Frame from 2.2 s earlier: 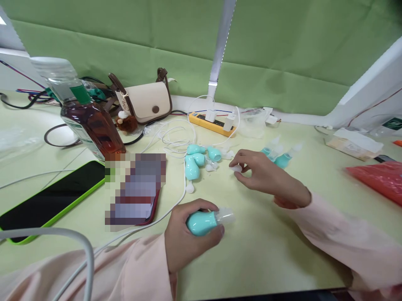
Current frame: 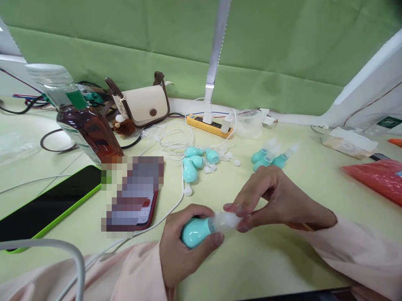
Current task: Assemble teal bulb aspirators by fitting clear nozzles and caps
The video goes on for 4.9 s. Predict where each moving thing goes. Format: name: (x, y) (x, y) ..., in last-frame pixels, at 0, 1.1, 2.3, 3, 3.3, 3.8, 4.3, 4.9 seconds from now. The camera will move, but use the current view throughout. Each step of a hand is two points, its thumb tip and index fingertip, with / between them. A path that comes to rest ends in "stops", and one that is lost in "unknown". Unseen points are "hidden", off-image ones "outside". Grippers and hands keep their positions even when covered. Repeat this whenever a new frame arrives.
teal bulb with clear nozzle: (197, 232) (251, 156) stops
white pointed cap: (231, 221) (262, 139) (259, 142) stops
teal bulb: hidden (265, 176) (264, 176) (243, 187) (213, 215) (209, 214) (208, 215) (205, 214)
left hand: (220, 232)/(212, 220) (209, 221)/(217, 215) (208, 223)/(217, 219) (209, 221)/(221, 212) (217, 228)/(220, 201) (212, 224)/(216, 202) (211, 224)/(216, 200) (210, 222)/(215, 204)
right hand: (248, 234)/(240, 219) (261, 137)/(264, 136) (277, 176)/(281, 172) (255, 184)/(265, 189) (230, 217)/(227, 218) (218, 175)/(212, 164) (216, 172)/(216, 166) (216, 171)/(222, 171)

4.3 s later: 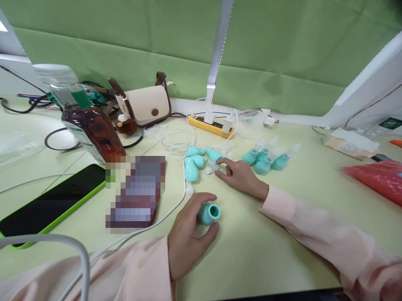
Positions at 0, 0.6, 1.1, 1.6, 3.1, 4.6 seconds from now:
clear plastic nozzle: (214, 167) (218, 166) (218, 166) (205, 194) (212, 203) (214, 202)
small white valve plug: hidden hidden hidden (226, 166) (224, 169) (217, 201)
left hand: (213, 223)/(217, 199) (212, 220)/(217, 203) (210, 217)/(214, 203) (204, 202)/(205, 187) (206, 211)/(211, 201) (209, 212)/(209, 201)
right hand: (217, 172)/(217, 166) (218, 171)/(224, 171) (219, 169)/(221, 165) (212, 204)/(209, 194) (223, 169)/(223, 170) (216, 216)/(211, 197)

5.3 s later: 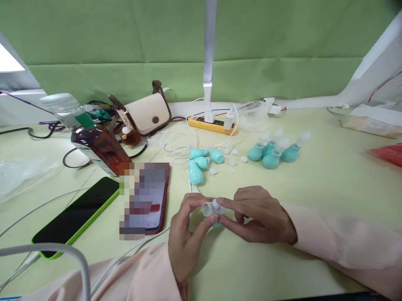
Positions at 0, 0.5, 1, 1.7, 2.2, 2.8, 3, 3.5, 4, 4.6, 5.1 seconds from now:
teal bulb: (217, 223) (217, 223) (217, 223) (217, 223) (217, 223) (217, 223) (217, 223) (217, 223) (217, 223) (217, 215) (239, 207)
left hand: (212, 214)/(211, 208) (214, 216)/(212, 210) (215, 216)/(214, 208) (214, 215)/(215, 202) (214, 216)/(219, 204) (209, 211)/(211, 200) (213, 214)/(215, 204) (210, 209)/(214, 191) (211, 213)/(221, 197) (211, 211)/(210, 192) (211, 209)/(210, 218)
right hand: (221, 215)/(216, 202) (223, 215)/(213, 203) (222, 217)/(212, 203) (218, 207)/(210, 203) (220, 201)/(214, 206) (222, 223)/(213, 199) (221, 219)/(213, 203) (221, 216)/(213, 204) (221, 218)/(212, 205) (215, 221)/(213, 211) (232, 215)/(220, 204)

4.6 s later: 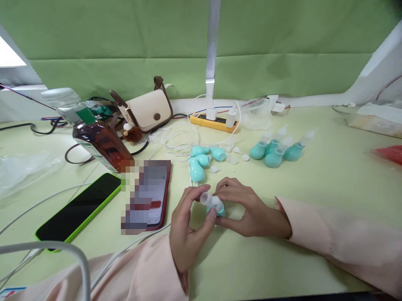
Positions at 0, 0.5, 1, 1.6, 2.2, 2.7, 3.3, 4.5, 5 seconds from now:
teal bulb: (218, 212) (241, 204) (238, 225) (236, 214) (235, 219) (234, 221) (228, 224) (203, 215) (205, 217)
clear plastic nozzle: (209, 201) (213, 205) (213, 216) (213, 215) (212, 212) (212, 216) (210, 208) (216, 202) (220, 205)
white pointed cap: (246, 157) (246, 157) (246, 157) (246, 157) (246, 157) (246, 157) (246, 157) (245, 158) (233, 198)
left hand: (212, 208)/(211, 189) (212, 206)/(211, 215) (213, 206)/(201, 225) (211, 204)/(205, 222) (210, 204)/(199, 225) (210, 207)/(202, 225) (218, 215)/(210, 214) (221, 209)/(219, 205) (224, 213)/(221, 206)
right hand: (216, 218)/(214, 208) (233, 213)/(221, 201) (231, 226)/(223, 220) (223, 231)/(227, 205) (222, 206)/(226, 209) (232, 220)/(225, 220) (230, 223)/(224, 210) (245, 157)/(245, 157) (237, 206)/(232, 198)

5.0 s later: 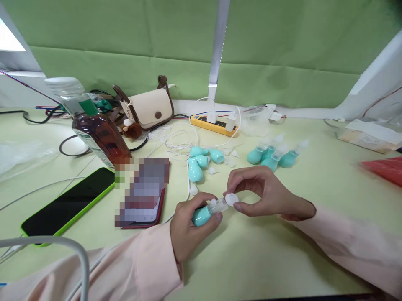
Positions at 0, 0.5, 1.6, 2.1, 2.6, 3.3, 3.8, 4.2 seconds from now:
teal bulb: (202, 217) (203, 217) (202, 221) (201, 223) (197, 220) (199, 219) (198, 226) (201, 227)
clear plastic nozzle: (217, 206) (218, 208) (219, 212) (218, 213) (212, 208) (214, 211) (214, 215) (218, 222)
small white valve plug: (214, 202) (215, 204) (217, 208) (216, 209) (209, 205) (212, 208) (212, 211) (220, 227)
white pointed cap: (231, 199) (230, 203) (232, 207) (232, 209) (222, 200) (226, 206) (226, 209) (231, 217)
left hand: (221, 213)/(218, 207) (221, 215)/(220, 207) (223, 219)/(222, 210) (224, 222)/(224, 217) (218, 216)/(218, 218) (222, 216)/(220, 225) (220, 221)/(221, 214) (224, 228)/(221, 207)
right hand: (235, 207)/(230, 199) (237, 211)/(226, 198) (234, 220)/(228, 206) (241, 221)/(224, 206) (228, 211)/(224, 202) (232, 216)/(226, 210) (229, 216)/(220, 205) (240, 228)/(224, 213)

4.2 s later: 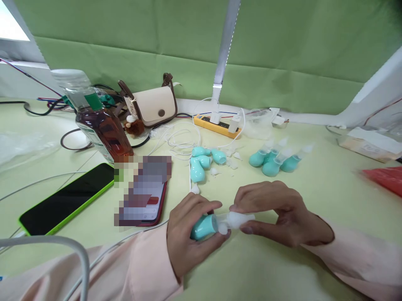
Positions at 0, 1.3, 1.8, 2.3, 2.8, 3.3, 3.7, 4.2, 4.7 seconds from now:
teal bulb: (204, 227) (242, 233) (292, 175) (289, 172) stops
clear plastic nozzle: (222, 223) (256, 218) (307, 168) (302, 162) stops
white pointed cap: (239, 220) (265, 205) (317, 162) (310, 153) stops
teal bulb: (197, 171) (197, 171) (197, 171) (197, 171) (197, 171) (198, 172) (217, 173) (214, 205) (206, 197)
left hand: (226, 229)/(224, 208) (226, 225)/(224, 201) (214, 215)/(225, 216) (215, 216)/(225, 219) (216, 218)/(225, 223) (215, 217)/(223, 223) (212, 203)/(204, 192) (219, 212)/(220, 194) (208, 206)/(210, 181)
right hand: (244, 231)/(230, 215) (265, 209)/(262, 207) (316, 156)/(315, 159) (298, 148)/(299, 136) (212, 191)/(202, 173) (206, 182)/(198, 174) (216, 187)/(221, 180) (236, 163)/(230, 155) (237, 164)/(227, 159)

